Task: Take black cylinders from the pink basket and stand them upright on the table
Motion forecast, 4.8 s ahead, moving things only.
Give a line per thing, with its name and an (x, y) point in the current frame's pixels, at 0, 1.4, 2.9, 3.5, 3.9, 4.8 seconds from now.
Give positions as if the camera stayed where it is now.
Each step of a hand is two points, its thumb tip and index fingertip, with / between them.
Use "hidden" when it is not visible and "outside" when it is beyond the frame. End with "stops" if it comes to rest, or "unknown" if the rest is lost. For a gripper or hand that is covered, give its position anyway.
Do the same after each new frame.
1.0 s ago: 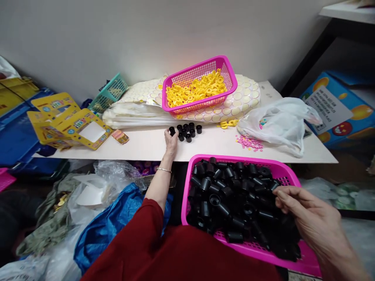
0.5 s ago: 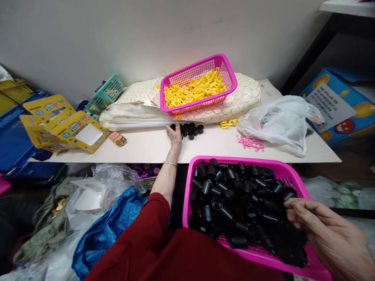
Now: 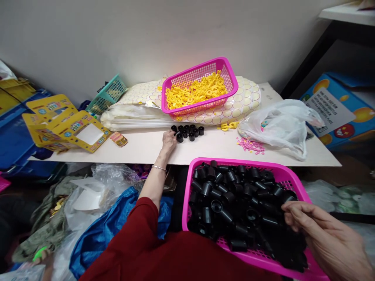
black plastic cylinder: hidden (306, 229) outside outside outside outside
black plastic cylinder: hidden hidden (318, 238) (324, 245) (323, 244) (329, 249)
left hand: (175, 136)/(178, 136) (203, 137)/(201, 132) (315, 250)/(332, 249) (328, 267)/(334, 255) (328, 265)/(333, 254) (342, 277)/(336, 261)
right hand: (285, 206)/(284, 208) (288, 224)/(291, 215) (346, 267)/(367, 262) (351, 273)/outside (354, 273)/outside (345, 272)/outside

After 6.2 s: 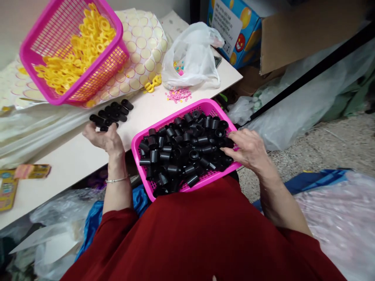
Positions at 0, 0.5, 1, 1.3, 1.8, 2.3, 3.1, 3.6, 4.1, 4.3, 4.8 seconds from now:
black plastic cylinder: (229, 143) (235, 145) (244, 136) (248, 137) (251, 141) (249, 143) (147, 105) (116, 118) (90, 128) stops
black plastic cylinder: hidden hidden hidden hidden hidden hidden hidden hidden hidden (201, 126) (237, 144)
left hand: (116, 116)/(102, 127) (216, 138)/(219, 135) (217, 140)/(222, 137) (222, 142)/(227, 142) (243, 132)/(241, 122) (244, 137)/(241, 126) (157, 112)/(151, 103) unknown
right hand: (220, 147)/(225, 142) (226, 148)/(228, 141) (237, 141)/(241, 134) (241, 142)/(245, 135) (241, 145)/(247, 138) (239, 145)/(243, 138) (223, 141)/(229, 128) (224, 135)/(226, 130) (193, 132)/(196, 133) (197, 128)/(198, 125) (233, 149)/(241, 135)

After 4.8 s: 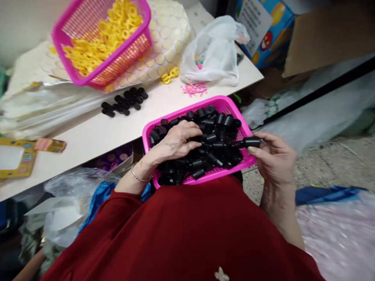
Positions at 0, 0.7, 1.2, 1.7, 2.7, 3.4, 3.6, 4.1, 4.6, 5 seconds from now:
black plastic cylinder: (252, 142) (254, 148) (255, 149) (255, 150) (251, 153) (182, 102) (144, 109) (141, 109) stops
left hand: (201, 143)/(203, 139) (216, 151)/(231, 145) (210, 157)/(210, 152) (210, 137)/(221, 136) (237, 158)/(234, 154) (187, 111)/(183, 104) (158, 102)/(150, 110) (157, 102)/(149, 108) (223, 138)/(225, 141) (227, 138)/(230, 140)
right hand: (247, 147)/(257, 134) (249, 152)/(258, 142) (250, 154)/(261, 143) (251, 154)/(260, 144) (243, 157)/(250, 148) (236, 128)/(239, 124) (233, 131)/(230, 131) (227, 146)/(230, 146) (244, 149)/(247, 142) (246, 149)/(251, 140)

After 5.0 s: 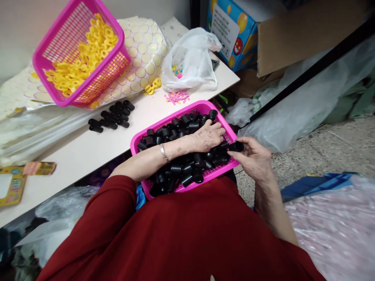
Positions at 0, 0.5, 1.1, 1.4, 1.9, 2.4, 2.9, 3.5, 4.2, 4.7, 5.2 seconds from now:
black plastic cylinder: (236, 146) (231, 141) (208, 140) (147, 118) (128, 125) (115, 130) stops
black plastic cylinder: hidden hidden hidden hidden hidden hidden (232, 136) (237, 135) (238, 133) (229, 145) (228, 144)
left hand: (211, 141)/(215, 142) (219, 137)/(220, 131) (207, 148)/(207, 140) (155, 122)/(150, 117) unknown
right hand: (228, 150)/(232, 141) (222, 145)/(233, 136) (202, 148)/(217, 124) (227, 134)/(224, 133) (219, 145)/(223, 149) (220, 145)/(219, 149) (229, 137)/(230, 129) (240, 132)/(241, 126) (239, 135)/(241, 125) (222, 147)/(226, 137) (220, 148)/(220, 140)

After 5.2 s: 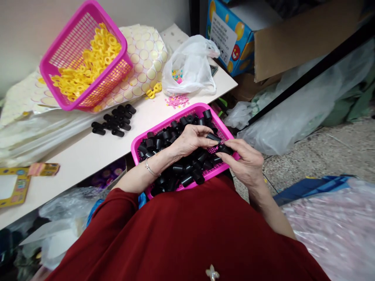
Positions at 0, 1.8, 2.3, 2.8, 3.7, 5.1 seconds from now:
black plastic cylinder: (226, 148) (190, 148) (92, 144) (102, 137) stops
black plastic cylinder: hidden hidden hidden (217, 151) (225, 140) (205, 129)
left hand: (223, 145)/(216, 137) (195, 158)/(197, 149) (102, 140)/(96, 147) (104, 137)/(91, 136) (197, 120)/(204, 118) (210, 136)/(213, 129)
right hand: (218, 151)/(219, 144) (189, 137)/(188, 137) unknown

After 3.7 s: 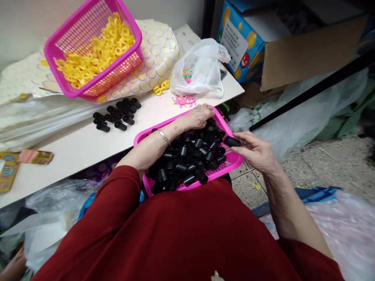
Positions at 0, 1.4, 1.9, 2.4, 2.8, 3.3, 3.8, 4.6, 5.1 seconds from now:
black plastic cylinder: (232, 142) (216, 130) (112, 135) (111, 128) (114, 128) stops
left hand: (203, 120)/(210, 120) (218, 137)/(221, 130) (113, 131)/(110, 133) (119, 122)/(108, 123) (200, 146)/(201, 146) (194, 149)/(199, 143) (187, 151)/(193, 142) (190, 151)/(194, 142) (192, 150)/(194, 142)
right hand: (232, 146)/(229, 135) (218, 129)/(214, 128) (223, 156)/(218, 154) (216, 153)/(213, 154) (226, 146)/(223, 142) (225, 155)/(223, 147) (209, 161)/(205, 145) (216, 148)/(209, 147) (215, 151)/(208, 146)

